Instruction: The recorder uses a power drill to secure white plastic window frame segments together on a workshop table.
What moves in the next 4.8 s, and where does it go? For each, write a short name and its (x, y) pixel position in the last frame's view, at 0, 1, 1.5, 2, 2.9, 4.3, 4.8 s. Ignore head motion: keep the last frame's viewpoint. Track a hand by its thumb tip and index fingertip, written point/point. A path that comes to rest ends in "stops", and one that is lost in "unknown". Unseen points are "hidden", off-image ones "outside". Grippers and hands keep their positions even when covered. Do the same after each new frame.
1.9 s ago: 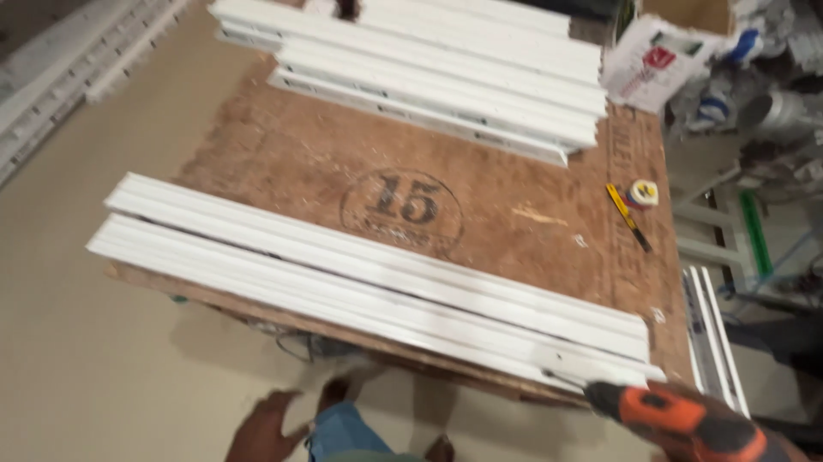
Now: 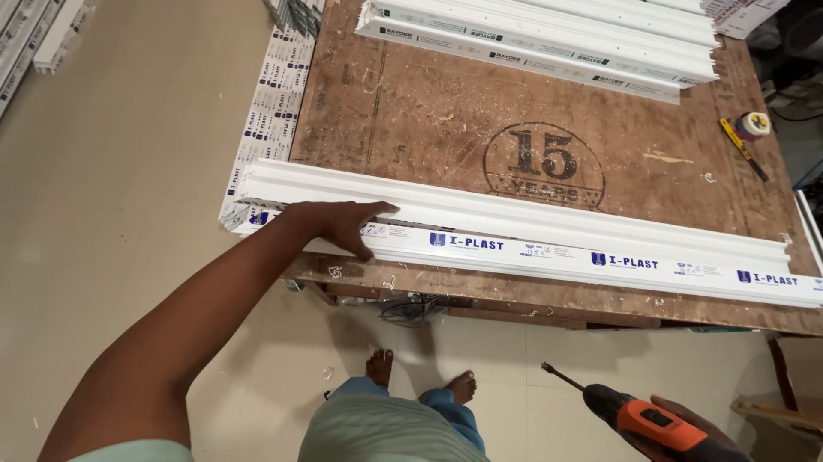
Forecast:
orange and black cordless drill: (669, 430) (618, 389) (535, 268) (498, 247) (467, 220) (463, 215) (456, 213)
long white plastic frame profile: (521, 257) (530, 269) (541, 277) stops
left hand: (367, 262)/(395, 207) (405, 284)/(419, 219) (413, 284)/(401, 206) (416, 286)/(406, 207) (453, 187)/(486, 186) (453, 177)/(478, 178) (450, 177)/(474, 180)
right hand: (673, 426)/(657, 393) (614, 397)/(604, 351) (495, 293)/(499, 260) (466, 269)/(469, 246) (446, 252)/(464, 221) (448, 246)/(464, 210) (447, 248)/(459, 211)

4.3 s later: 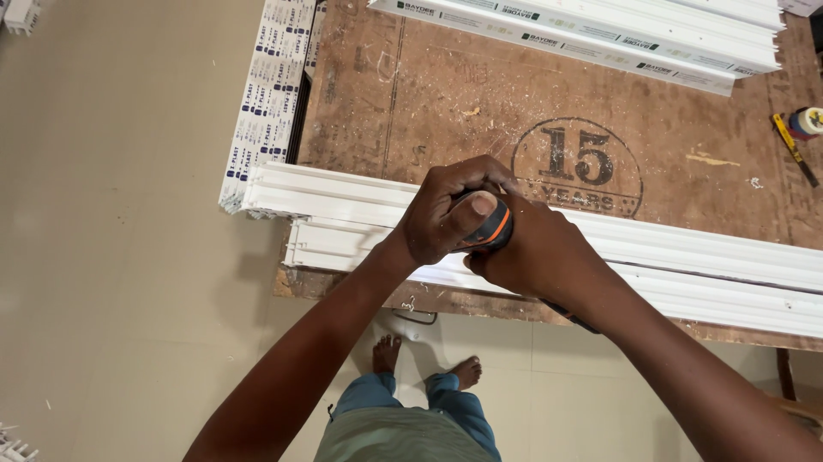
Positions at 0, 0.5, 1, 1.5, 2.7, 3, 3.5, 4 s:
orange and black cordless drill: (486, 226) (479, 225) (475, 224) (469, 224) (766, 281) (710, 215) (708, 200) (716, 201)
left hand: (488, 205)/(510, 195) (484, 207)/(507, 197) (478, 204)/(498, 197) (453, 206)/(493, 174) (594, 270)/(592, 252) (605, 272)/(599, 260) (606, 290)/(603, 263) (588, 293)/(588, 266)
right hand: (470, 268)/(489, 223) (469, 270)/(483, 224) (466, 269)/(480, 218) (467, 275)/(475, 234) (780, 313)/(807, 241) (740, 237)/(746, 186) (758, 221)/(764, 190) outside

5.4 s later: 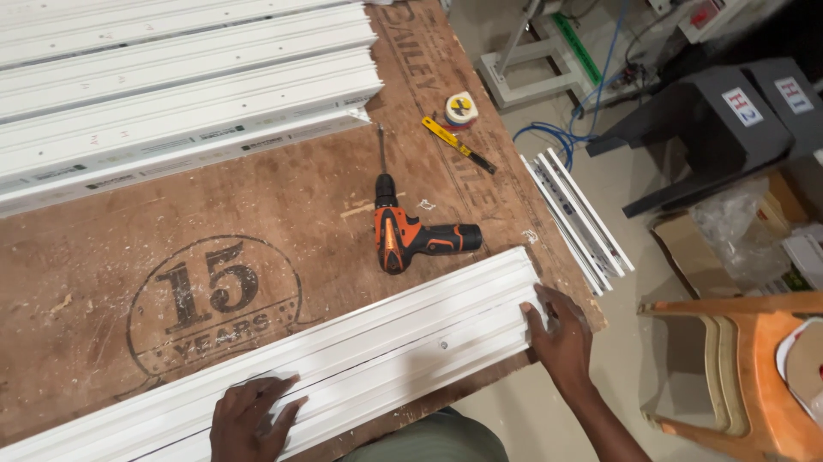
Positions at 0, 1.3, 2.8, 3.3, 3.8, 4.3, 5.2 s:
orange and black cordless drill: (401, 237) (411, 236) (547, 333) (519, 323) (500, 313) (497, 310) (494, 309)
long white plastic frame profile: (238, 436) (231, 456) stops
left hand: (300, 405)/(292, 378) (399, 392)/(362, 326) (459, 373)/(426, 293) (473, 350)/(447, 260) (533, 347)/(541, 291) (533, 339)/(538, 282) (533, 334)/(532, 280)
right hand: (526, 307)/(538, 290) (420, 261)/(409, 186) (531, 369)/(508, 302) (494, 357)/(485, 298) (504, 353)/(499, 323) stops

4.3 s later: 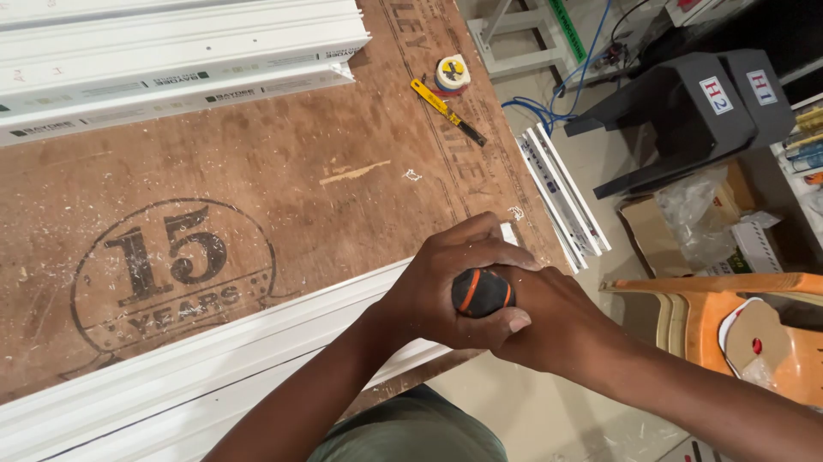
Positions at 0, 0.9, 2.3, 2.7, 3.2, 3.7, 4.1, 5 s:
orange and black cordless drill: (480, 293) (476, 292) (491, 295) (603, 298) (735, 284) (670, 310) (513, 315) (111, 415)
long white plastic frame profile: (193, 429) (193, 429) (193, 429) (194, 427) (247, 409) (338, 357) (375, 344) (280, 387)
long white plastic frame profile: (174, 370) (174, 370) (174, 370) (178, 367) (232, 356) (328, 304) (380, 284) (240, 354)
left hand: (519, 327)/(527, 267) (518, 322)/(521, 264) (358, 380)/(337, 297) outside/(151, 390) (236, 446)/(216, 370) (367, 385)/(349, 314) (376, 381)/(355, 320) outside/(141, 346)
right hand: (488, 338)/(481, 305) (483, 336)/(477, 302) (478, 339)/(463, 277) (571, 341)/(559, 275) (677, 320)/(686, 301) (615, 342)/(626, 288) (537, 327)/(526, 256) outside/(116, 400)

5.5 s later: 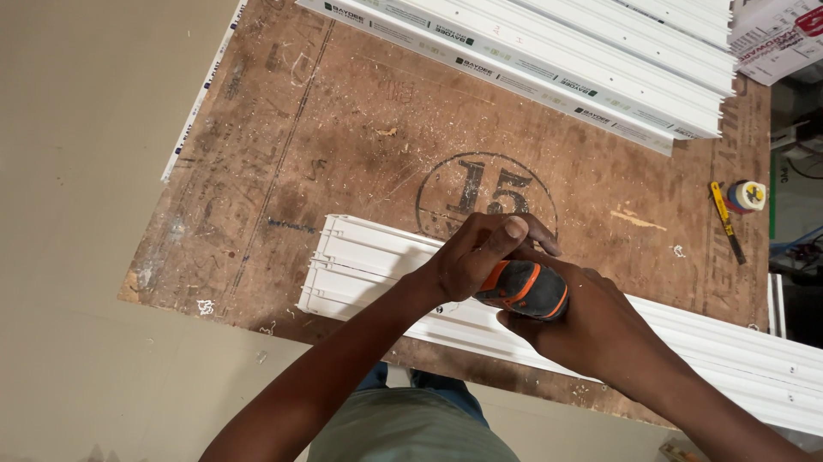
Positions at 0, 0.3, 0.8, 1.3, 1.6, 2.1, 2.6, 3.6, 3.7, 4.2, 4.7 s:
orange and black cordless drill: (525, 289) (526, 291) (526, 290) (526, 287) (528, 294) (521, 285) (520, 274) (516, 271) (514, 272) (512, 277) (539, 266)
left hand: (516, 222)/(547, 254) (519, 223)/(549, 257) (521, 222)/(548, 257) (513, 220)/(533, 258) (509, 224)/(529, 259) (495, 214)/(521, 252) (487, 205)/(515, 241) (482, 204)/(514, 238) (480, 206)/(513, 239) (483, 212)/(514, 244) (392, 227)/(429, 232)
right hand: (497, 320)/(503, 276) (498, 321)/(505, 277) (497, 321)/(504, 268) (505, 317)/(504, 271) (504, 314)/(503, 266) (504, 311)/(499, 262) (509, 303)/(501, 259) (510, 302)/(494, 249) (509, 302)/(491, 247) (506, 306)/(491, 249) (526, 307)/(520, 255)

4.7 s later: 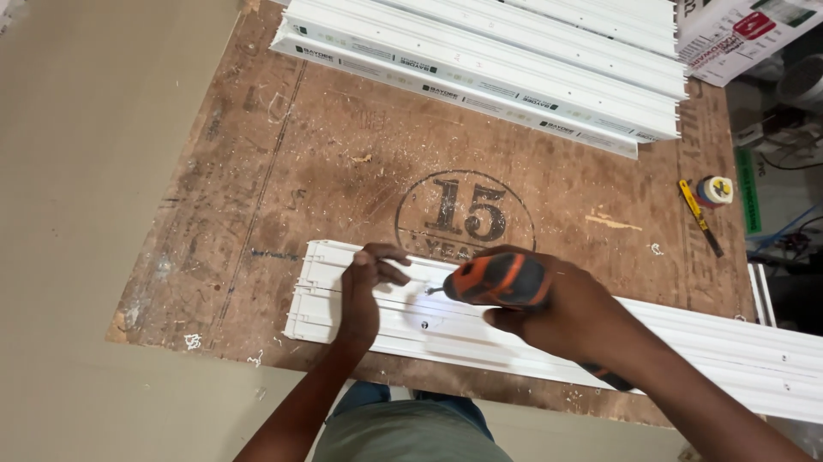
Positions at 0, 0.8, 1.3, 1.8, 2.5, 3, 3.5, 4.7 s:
orange and black cordless drill: (504, 281) (673, 283) (642, 256) (646, 269) (654, 276) stops
long white plastic frame profile: (559, 357) (559, 357) (559, 357) (559, 357) (565, 379) (552, 373) (539, 340) (530, 368)
long white plastic frame profile: (566, 314) (566, 314) (566, 314) (566, 314) (566, 314) (566, 314) (566, 314) (529, 343)
left hand: (359, 254)/(399, 256) (500, 381)/(530, 335) unknown
right hand: (485, 322)/(478, 271) (669, 307)/(697, 246) (648, 291)/(666, 224) (668, 298)/(672, 241) (617, 421)/(616, 382) (618, 412)/(625, 381) (619, 388)/(605, 332) (618, 373)/(603, 339)

